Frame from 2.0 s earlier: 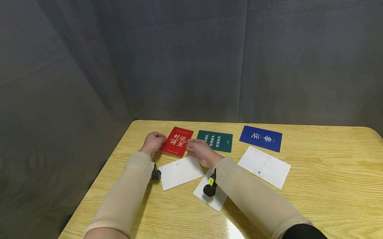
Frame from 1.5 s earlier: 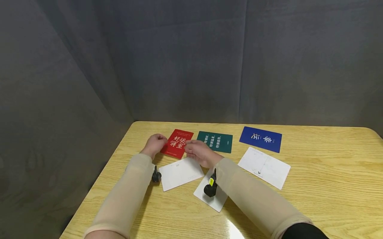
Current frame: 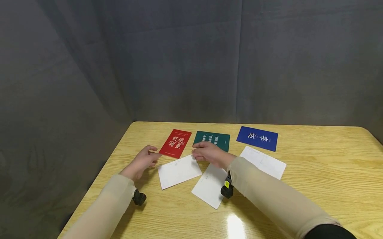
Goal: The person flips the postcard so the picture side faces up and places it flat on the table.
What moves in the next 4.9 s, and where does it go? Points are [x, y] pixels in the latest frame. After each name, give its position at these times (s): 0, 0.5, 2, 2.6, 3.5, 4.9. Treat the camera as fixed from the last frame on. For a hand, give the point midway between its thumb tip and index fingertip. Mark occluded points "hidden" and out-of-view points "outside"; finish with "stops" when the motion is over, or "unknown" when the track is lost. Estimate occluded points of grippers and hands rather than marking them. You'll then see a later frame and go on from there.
white postcard: [180, 171] [180, 171] [180, 171] [181, 169] [180, 164] [180, 159]
left hand: [162, 151] [163, 157] [162, 164] [163, 165] [161, 163] [163, 162]
right hand: [193, 148] [196, 151] [199, 156] [198, 155] [200, 153] [200, 151]

